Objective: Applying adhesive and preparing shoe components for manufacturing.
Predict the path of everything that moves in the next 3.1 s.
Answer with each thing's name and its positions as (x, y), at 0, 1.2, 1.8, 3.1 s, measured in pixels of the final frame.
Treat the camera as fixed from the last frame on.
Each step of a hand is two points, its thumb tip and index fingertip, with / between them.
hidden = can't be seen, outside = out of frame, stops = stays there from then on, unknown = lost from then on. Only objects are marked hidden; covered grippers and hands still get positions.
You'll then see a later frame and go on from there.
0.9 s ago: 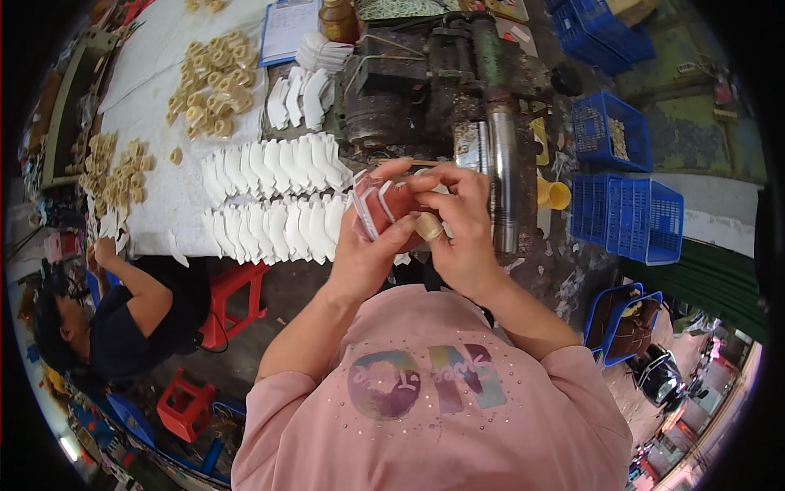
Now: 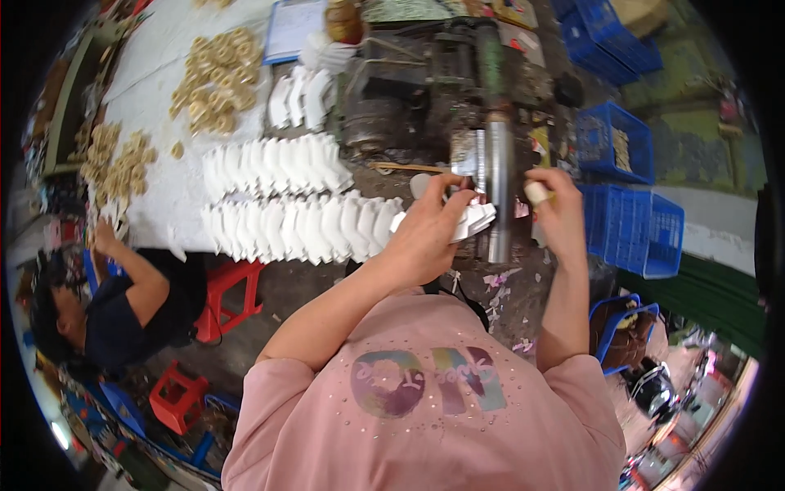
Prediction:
stack of pink and white shoe pieces: (466, 220) (406, 212) (456, 223) (328, 218)
small beige roll: (536, 191) (445, 230) (537, 205) (413, 241)
single pink and white shoe piece: hidden hidden (524, 203) (414, 210)
left hand: (451, 236)/(474, 195) (433, 226)/(428, 176) (436, 232)/(459, 192) (348, 236)/(351, 196)
right hand: (534, 187)/(532, 175) (434, 217)/(434, 201) (537, 202)/(533, 195) (414, 228)/(410, 208)

